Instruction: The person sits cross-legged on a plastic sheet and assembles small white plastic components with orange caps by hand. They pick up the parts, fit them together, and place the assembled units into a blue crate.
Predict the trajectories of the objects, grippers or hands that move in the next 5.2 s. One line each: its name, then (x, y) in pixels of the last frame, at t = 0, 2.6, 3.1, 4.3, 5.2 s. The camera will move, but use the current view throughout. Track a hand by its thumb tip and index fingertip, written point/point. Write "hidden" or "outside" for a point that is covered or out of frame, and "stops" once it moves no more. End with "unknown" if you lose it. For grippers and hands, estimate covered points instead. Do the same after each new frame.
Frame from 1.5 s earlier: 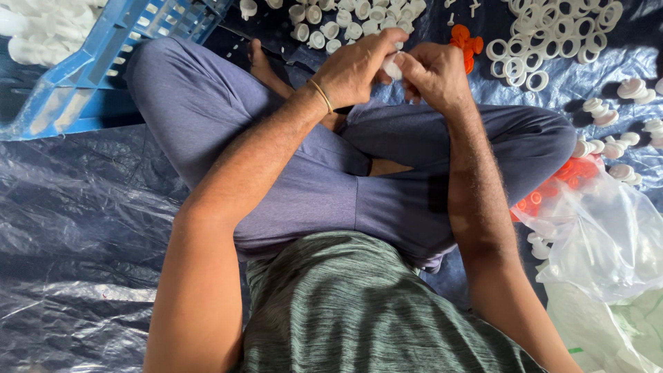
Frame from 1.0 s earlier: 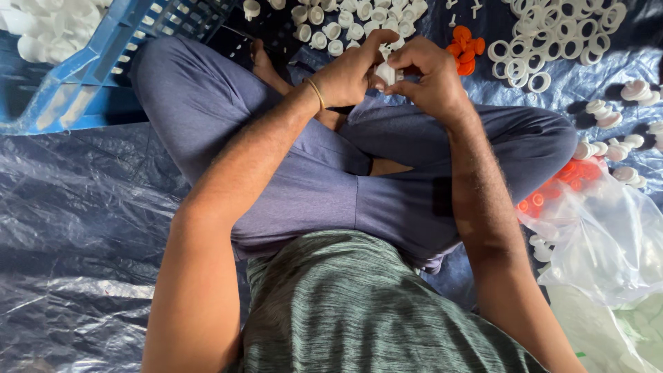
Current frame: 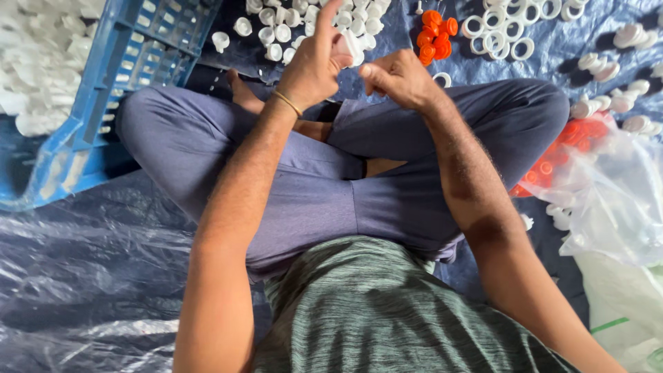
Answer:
white plastic tap body: hidden outside (305, 53) (340, 36) (315, 33)
orange cap: hidden hidden outside (345, 28) (315, 25)
left hand: (354, 61)/(342, 0) outside (299, 20)/(313, 35) (362, 49)/(355, 20) (307, 12)/(326, 19)
right hand: (357, 72)/(370, 82) (431, 4)/outside outside (350, 31)/(355, 27) (355, 51)/(360, 43)

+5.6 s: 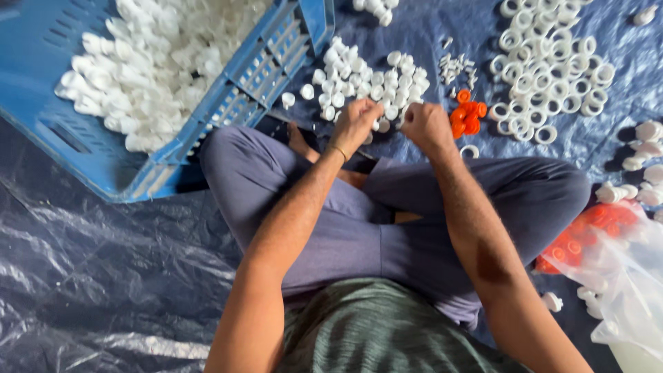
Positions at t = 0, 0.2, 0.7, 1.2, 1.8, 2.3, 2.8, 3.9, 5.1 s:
white plastic tap body: (373, 120) (374, 115) (370, 110) (387, 108) (379, 112) (385, 108) (388, 111) (397, 116) (399, 115)
small white plastic cap: (405, 118) (395, 120) (402, 116) (395, 106) (389, 108) (394, 106) (392, 109) hidden hidden
left hand: (383, 105)/(379, 113) (383, 108)/(376, 114) (381, 108)/(377, 107) (387, 105)/(389, 109) (385, 106)/(388, 111) (403, 119)/(392, 99) (398, 118)/(391, 100) (397, 122)/(394, 106) (401, 117)/(393, 106)
right hand: (401, 122)/(406, 116) (399, 121)/(400, 119) (399, 120)/(403, 117) (404, 106)/(405, 100) (392, 112)/(397, 105) (398, 103)/(406, 103) unknown

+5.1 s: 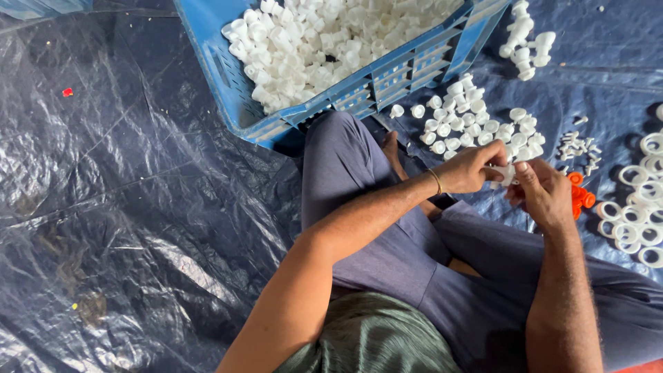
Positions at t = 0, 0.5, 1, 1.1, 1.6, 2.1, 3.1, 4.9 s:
white plastic tap body: (502, 174) (503, 163) (501, 168) (499, 167) (498, 167) (494, 178) (483, 163) hidden
left hand: (504, 176)/(501, 163) (506, 159)/(497, 154) (496, 176)/(501, 160) (499, 177)/(498, 161) (503, 183)/(491, 181) (491, 190)/(479, 179) (490, 177)/(484, 159) (489, 128)/(500, 110)
right hand: (521, 163)/(513, 176) (510, 168)/(503, 167) (521, 152)/(504, 172) (521, 154)/(508, 167) (518, 156)/(512, 163) (507, 159)/(498, 169) (548, 160)/(549, 162) (557, 169)/(571, 166)

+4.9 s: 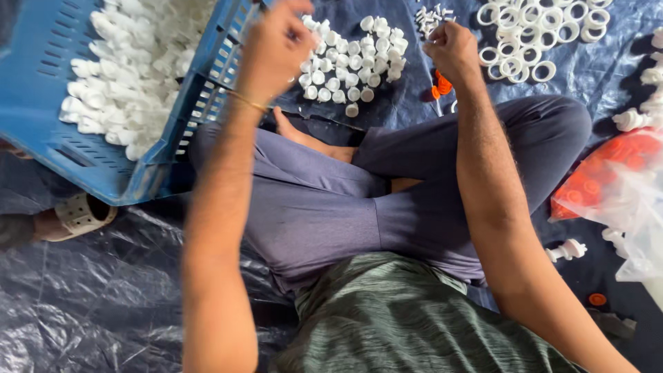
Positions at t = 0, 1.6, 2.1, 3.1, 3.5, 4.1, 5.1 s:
white plastic tap body: hidden hidden (340, 75) (355, 81) (352, 80) (334, 71) (354, 70)
orange cap: hidden (439, 48) (394, 35) (359, 72) (357, 74) (335, 67) hidden
right hand: (420, 44)/(429, 34) (445, 33)/(446, 31) (401, 38)/(403, 30) (366, 74)/(367, 67) (375, 74)/(359, 69) (386, 76)/(385, 64) (364, 59)/(365, 60)

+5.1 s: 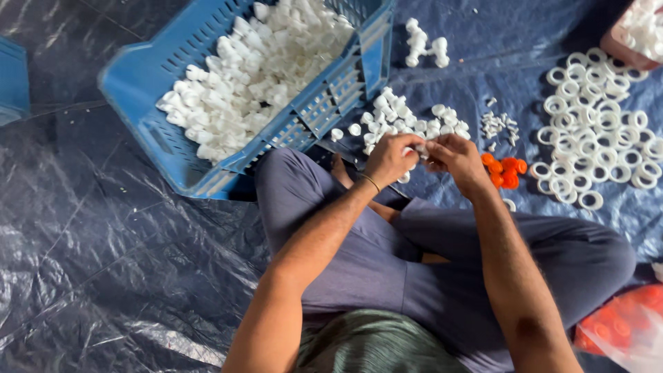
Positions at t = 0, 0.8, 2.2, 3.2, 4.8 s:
white plastic tap body: (418, 151) (392, 131) (346, 108) (415, 148) (407, 138)
small white plastic cap: (426, 152) (438, 134) (432, 139) (426, 146) (412, 137)
left hand: (416, 152)/(421, 144) (394, 120)/(401, 117) (340, 87)/(345, 76) (437, 163)/(425, 136) (416, 145)/(412, 130)
right hand: (431, 145)/(430, 145) (450, 131)/(447, 134) (442, 135)/(441, 136) (436, 144)/(439, 144) (524, 139)/(543, 130)

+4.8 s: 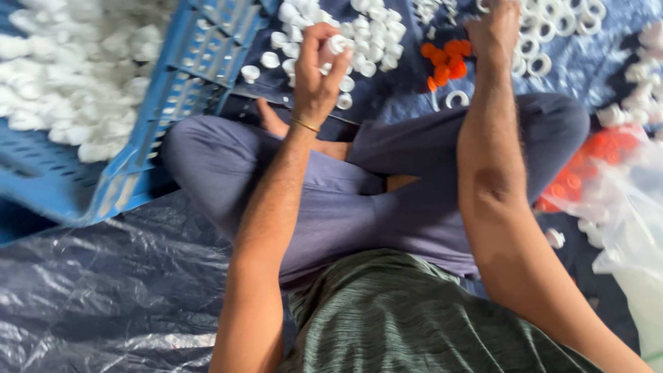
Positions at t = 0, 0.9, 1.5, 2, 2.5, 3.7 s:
white plastic tap body: (335, 48) (379, 56) (376, 67) (370, 70) (385, 87) (363, 93)
white plastic ring: (485, 4) (396, 64) (384, 64) (378, 68) hidden (372, 94)
left hand: (347, 53)/(337, 35) (393, 64)/(390, 37) (387, 79)/(377, 51) (383, 79)/(378, 55) (386, 92)/(385, 78) (365, 99)/(365, 84)
right hand: (463, 7)/outside (390, 76)/(404, 47) (388, 77)/(389, 55) (381, 73)/(384, 54) (391, 66)/(400, 95) (368, 66)/(365, 81)

